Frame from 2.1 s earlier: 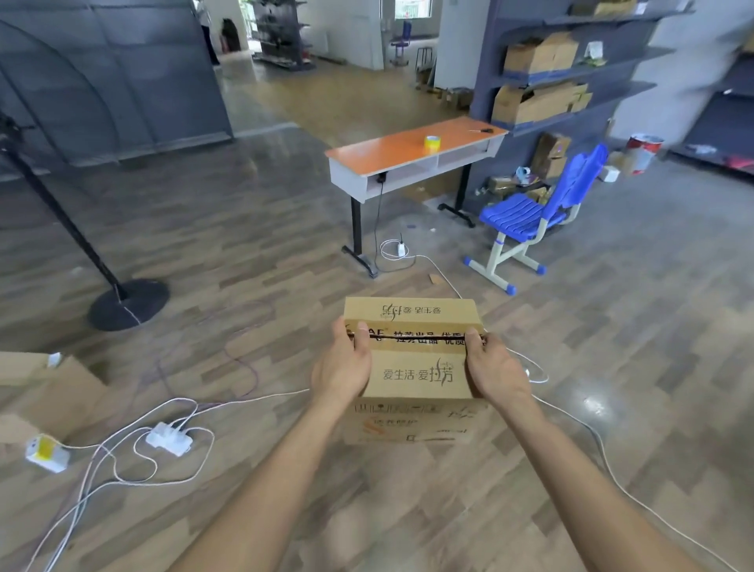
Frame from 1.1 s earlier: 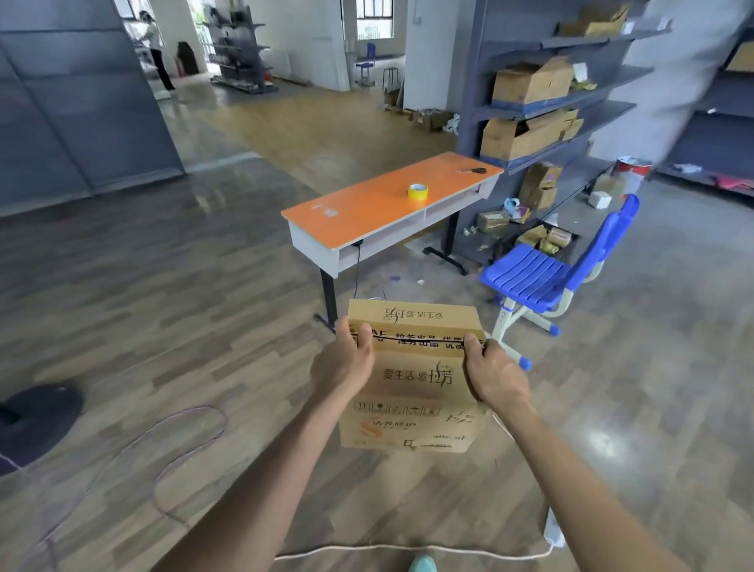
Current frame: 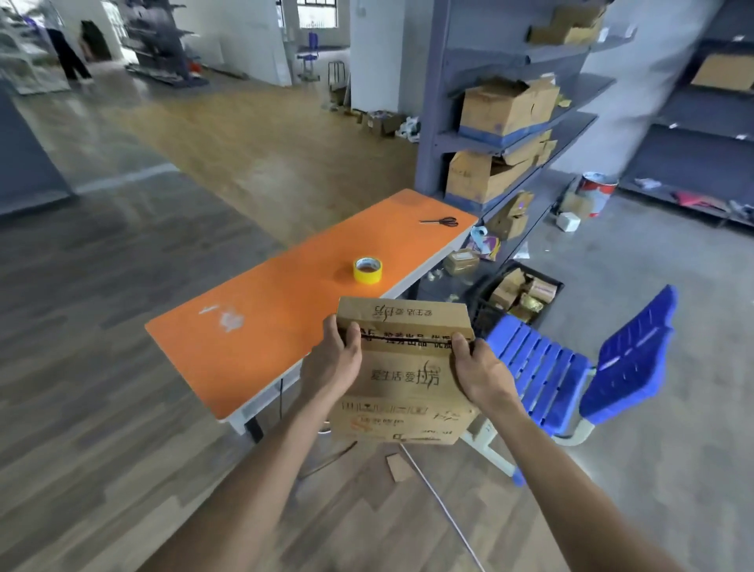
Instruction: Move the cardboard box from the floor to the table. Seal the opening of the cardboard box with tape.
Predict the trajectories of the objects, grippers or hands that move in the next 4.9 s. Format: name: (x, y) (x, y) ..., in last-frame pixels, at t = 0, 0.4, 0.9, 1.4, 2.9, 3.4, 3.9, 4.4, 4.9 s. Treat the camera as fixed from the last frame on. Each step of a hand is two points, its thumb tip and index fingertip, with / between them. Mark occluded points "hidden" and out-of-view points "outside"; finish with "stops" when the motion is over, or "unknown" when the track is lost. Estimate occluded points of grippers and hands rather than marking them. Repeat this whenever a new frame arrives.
brown printed cardboard box: (404, 370) (408, 292) (431, 233) (425, 208) (395, 192) (394, 192) (398, 198) (408, 204) (412, 203)
left hand: (352, 323)/(336, 316) (366, 259)/(353, 263) (398, 211)/(384, 212) (398, 191)/(384, 192) (383, 186)/(376, 189) (382, 186)/(372, 188) (382, 183)/(378, 189) (391, 181)/(379, 186) (392, 188)/(384, 188)
right hand: (460, 332)/(465, 356) (451, 264)/(452, 278) (465, 217)/(462, 222) (449, 188)/(451, 200) (402, 178)/(395, 177) (401, 179)/(394, 177) (401, 177)/(394, 175) (418, 180)/(411, 175) (428, 189)/(419, 177)

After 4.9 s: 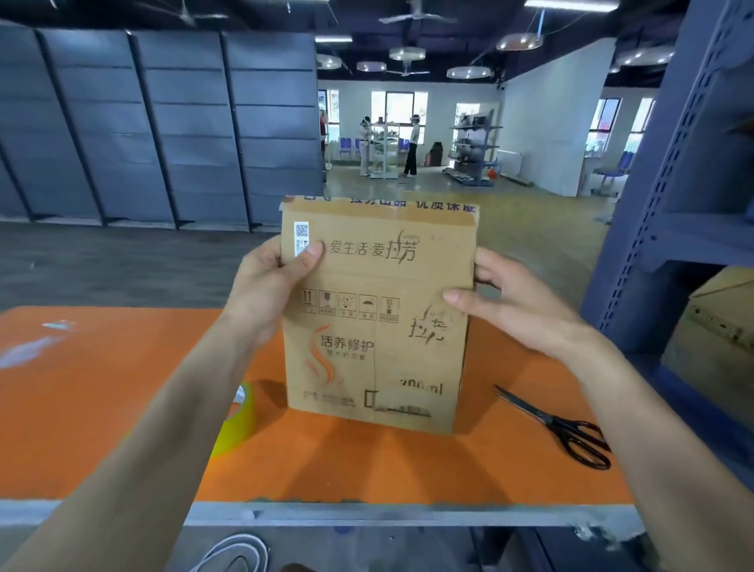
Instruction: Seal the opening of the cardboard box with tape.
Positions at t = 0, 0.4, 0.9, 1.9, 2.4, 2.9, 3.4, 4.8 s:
brown printed cardboard box: (377, 316) (362, 325) (374, 362) (404, 363) (393, 363) (387, 361) (400, 359) (404, 353)
left hand: (319, 251)/(323, 249) (362, 209)/(342, 197) (402, 351)/(387, 305) (372, 359)/(377, 315) (368, 368)/(364, 318) (391, 357)/(381, 321) (378, 350)/(388, 322) (430, 333)/(433, 305)
right hand: (440, 296)/(431, 255) (433, 266)/(424, 259) (458, 297)/(450, 301) (475, 350)/(470, 350) (393, 342)/(387, 321) (393, 341)/(389, 328) (452, 347)/(445, 323) (473, 340)/(472, 309)

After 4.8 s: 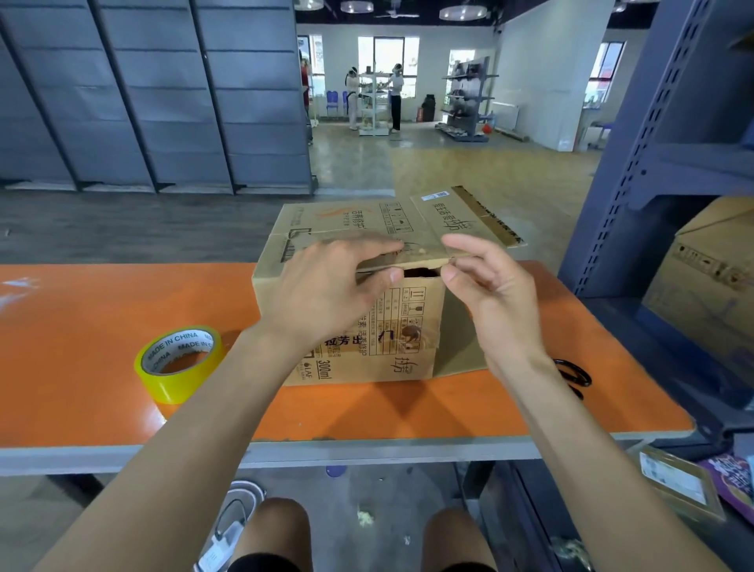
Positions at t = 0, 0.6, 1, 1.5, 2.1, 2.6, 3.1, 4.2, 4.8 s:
left hand: (398, 267)/(401, 239) (398, 266)/(404, 237) (404, 275)/(409, 240) (403, 271)/(408, 245) (402, 270)/(410, 247) (413, 274)/(418, 254) (413, 269)/(418, 254) (397, 271)/(404, 251) (399, 288)/(398, 247)
right hand: (443, 273)/(441, 238) (422, 270)/(424, 237) (422, 267)/(424, 244) (435, 273)/(424, 247) (463, 268)/(454, 253) (461, 277)/(452, 262) (448, 272)/(441, 265) (444, 282)/(443, 265) (445, 285)/(451, 246)

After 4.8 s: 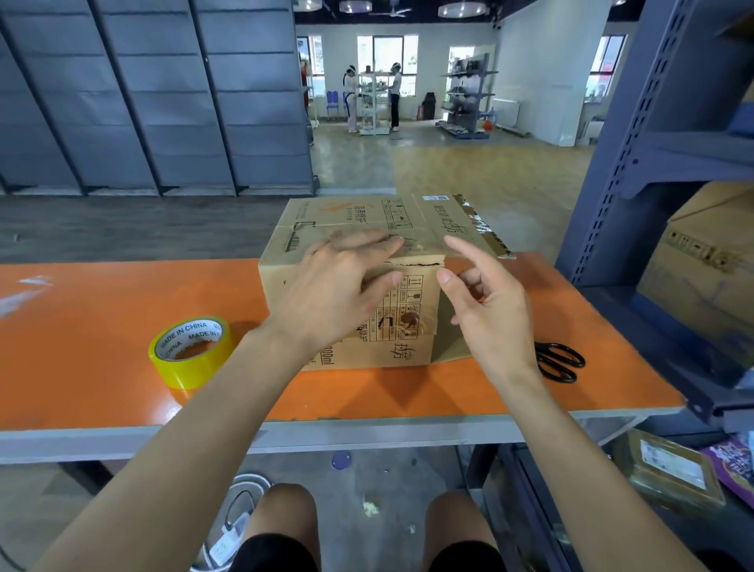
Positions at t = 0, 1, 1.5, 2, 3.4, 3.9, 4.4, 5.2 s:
yellow roll of packing tape: (191, 351) (191, 351) (191, 351) (191, 351) (184, 341) (264, 321) (303, 340) (445, 380)
left hand: (397, 273)/(396, 235) (395, 262)/(401, 252) (395, 258)/(405, 247) (352, 266)/(359, 244) (175, 386)/(164, 371) (192, 317)/(175, 316) (279, 274)/(280, 283) (428, 292)/(429, 293)
right hand: (441, 269)/(446, 232) (439, 271)/(435, 257) (316, 373)/(298, 370) (324, 370)/(303, 353) (198, 360)/(240, 292) (263, 340)/(286, 259) (300, 357)/(283, 323) (430, 324)/(418, 312)

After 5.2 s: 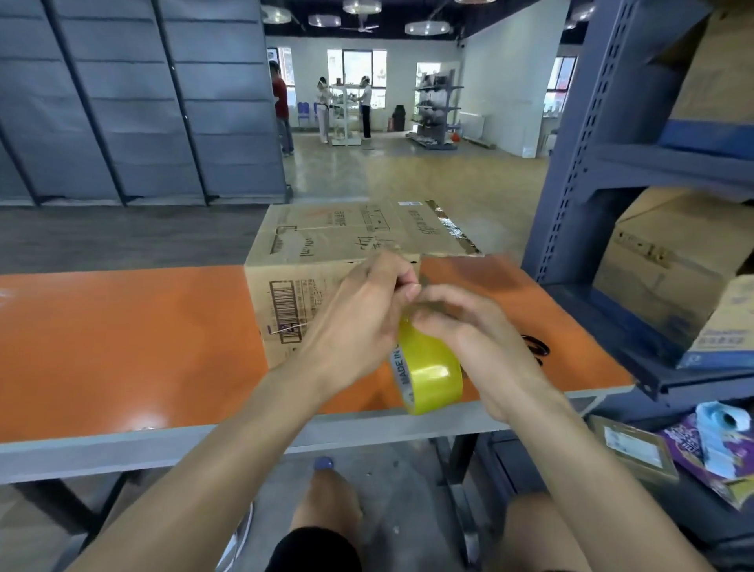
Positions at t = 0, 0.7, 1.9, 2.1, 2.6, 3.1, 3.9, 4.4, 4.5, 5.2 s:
yellow roll of packing tape: (425, 366) (430, 353) (437, 343) (435, 340) (433, 332) (407, 320) (413, 298) (436, 306) (437, 318) (413, 324)
left hand: (408, 285)/(409, 287) (415, 293)/(413, 296) (410, 257)/(403, 249) (405, 258)/(403, 250) (395, 257)/(415, 237) (409, 260)/(412, 262) (422, 241)/(422, 247) (421, 244)/(424, 247) (419, 243)/(422, 245) (402, 216)/(395, 219)
right hand: (411, 315)/(399, 304) (419, 311)/(416, 308) (424, 293)/(418, 302) (422, 291)/(417, 297) (427, 276)/(419, 286) (420, 271)/(404, 271) (406, 302)/(442, 251) (425, 286)/(456, 237) (424, 288)/(454, 247) (399, 290)/(420, 249)

